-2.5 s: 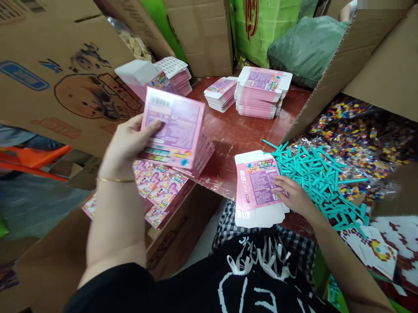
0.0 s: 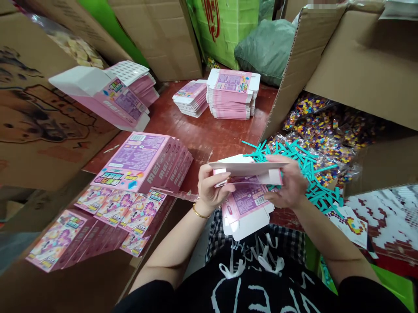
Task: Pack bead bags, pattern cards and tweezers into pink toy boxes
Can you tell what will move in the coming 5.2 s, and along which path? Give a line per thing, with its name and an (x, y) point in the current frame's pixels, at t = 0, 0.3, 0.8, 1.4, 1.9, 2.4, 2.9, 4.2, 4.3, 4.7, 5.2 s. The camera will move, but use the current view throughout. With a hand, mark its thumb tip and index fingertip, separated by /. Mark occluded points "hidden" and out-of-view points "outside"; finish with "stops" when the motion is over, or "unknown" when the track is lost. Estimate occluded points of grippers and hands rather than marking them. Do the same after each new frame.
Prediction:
pink toy box: (247, 177) (243, 175) (233, 172) (234, 168) (233, 169) (228, 169) (255, 198) (243, 194) stops
clear bag of colorful beads: hidden hidden hidden hidden hidden hidden hidden hidden (333, 136) (302, 217) (296, 227)
left hand: (230, 187)/(226, 174) (225, 182)/(227, 178) (234, 186)/(229, 167) (229, 176)/(222, 166) (220, 169)/(215, 168) (196, 181)/(181, 162) (252, 214)/(240, 204) unknown

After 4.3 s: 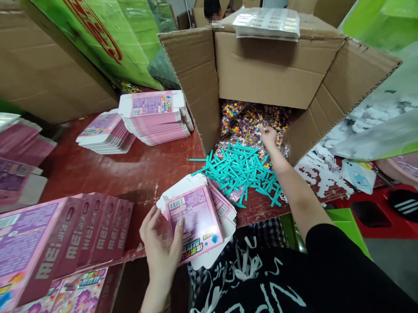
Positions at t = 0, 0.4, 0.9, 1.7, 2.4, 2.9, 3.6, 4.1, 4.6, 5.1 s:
clear bag of colorful beads: (263, 130) (253, 216) (259, 224) (255, 222) (256, 222) (259, 221) (260, 222) (255, 229) stops
white pattern card: hidden hidden hidden (319, 180) (322, 183) (327, 181) (273, 210) (248, 208) (249, 207) (245, 207)
left hand: (187, 221)/(164, 208) (265, 224)/(258, 219) (265, 218)/(258, 213) (263, 224)/(256, 214) (262, 224)/(257, 216) (263, 218)/(261, 210) (253, 207)/(259, 203) (250, 216)/(243, 202) (252, 215)/(245, 203) (248, 212)/(241, 201)
right hand: (262, 127)/(264, 130) (272, 201)/(268, 202) (296, 186)/(305, 187) (315, 177)/(319, 180) (322, 176)/(328, 182) (320, 178)/(330, 180) (277, 207)/(277, 200) (246, 209)/(248, 199) (247, 149)/(252, 149) (252, 152)/(253, 151)

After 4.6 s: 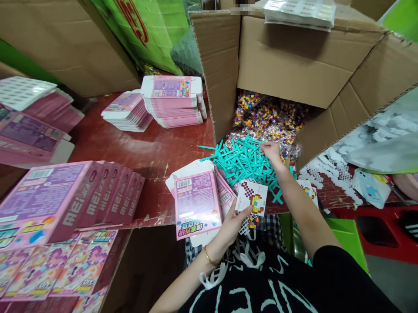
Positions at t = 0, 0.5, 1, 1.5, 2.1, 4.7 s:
pink toy box: (197, 203) (197, 203) (197, 203) (195, 212) (201, 218) (191, 208)
clear bag of colorful beads: (253, 221) (253, 219) (254, 219) (206, 179) hidden (186, 208)
white pattern card: (251, 198) (247, 198) (248, 196) (202, 155) (187, 168) (189, 213)
teal plastic tweezers: hidden (265, 145) (251, 191) (208, 159) (194, 168) (207, 209)
left hand: (253, 206)/(247, 194) (250, 203)/(244, 192) (254, 207)/(248, 192) (198, 208)/(171, 191) (195, 212)/(175, 198) (193, 226)/(154, 214)
right hand: (257, 144)/(261, 145) (261, 146)/(263, 145) (264, 208)/(259, 199) (199, 152)/(205, 146) (183, 169)/(193, 160) (218, 206)/(213, 196)

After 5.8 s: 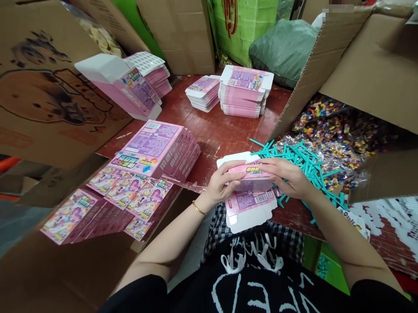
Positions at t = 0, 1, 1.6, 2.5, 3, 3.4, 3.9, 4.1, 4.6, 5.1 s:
pink toy box: (251, 174) (137, 141) stops
pink toy box: (250, 201) (250, 201) (247, 197) (267, 215) (260, 177) (259, 181) (252, 179) (251, 181) (260, 175) (262, 188)
right hand: (269, 178)/(257, 170) (250, 175)/(248, 172) (251, 166)/(254, 167) (287, 181)/(295, 174) (265, 188)/(277, 169) (268, 193)/(273, 183) (265, 183)/(253, 173) (261, 185)/(251, 177) (292, 195)/(282, 189) (305, 186)/(292, 190)

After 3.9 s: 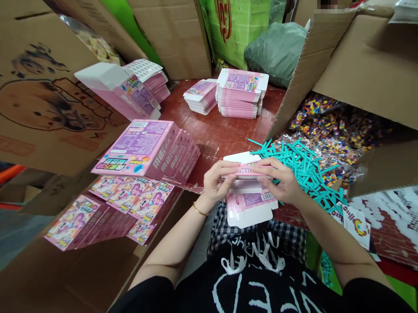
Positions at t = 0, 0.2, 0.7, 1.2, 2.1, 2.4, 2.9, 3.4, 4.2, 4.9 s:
pink toy box: (248, 174) (248, 177) (245, 170) (249, 184) (253, 200) (247, 194) (257, 202) (250, 188) (244, 183) (244, 183)
clear bag of colorful beads: hidden hidden hidden hidden hidden hidden hidden hidden (329, 115) (283, 199)
left hand: (234, 178)/(238, 173) (235, 181)/(238, 174) (215, 179)/(198, 169) unknown
right hand: (262, 179)/(251, 171) (259, 182)/(249, 175) (289, 190)/(280, 186) (302, 181)/(291, 186) (305, 152)/(309, 160) (303, 166)/(307, 162) (313, 165)/(305, 162) (328, 186)/(323, 185) (365, 227)/(371, 223) (365, 196)/(375, 200)

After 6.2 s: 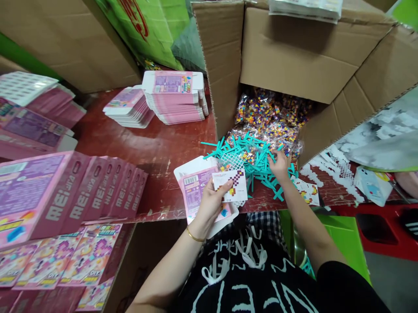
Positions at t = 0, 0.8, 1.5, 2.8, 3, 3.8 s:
pink toy box: (199, 196) (199, 196) (210, 203) (201, 185) (201, 186) (195, 192)
clear bag of colorful beads: (231, 192) (213, 191) (198, 190) hidden hidden hidden
white pattern card: (230, 184) (222, 190) (209, 180) hidden hidden hidden
teal plastic tweezers: (273, 158) (227, 178) (202, 172) (174, 198) hidden hidden
left hand: (235, 182)/(228, 175) (231, 190)/(224, 175) (209, 190)/(188, 173) (191, 202)/(156, 190) (191, 199)/(175, 195) (168, 206)/(175, 199)
right hand: (269, 156)/(271, 150) (220, 176)/(222, 165) (198, 165)/(202, 155) (210, 191)/(207, 173) (205, 194)/(202, 188) (203, 195)/(187, 192)

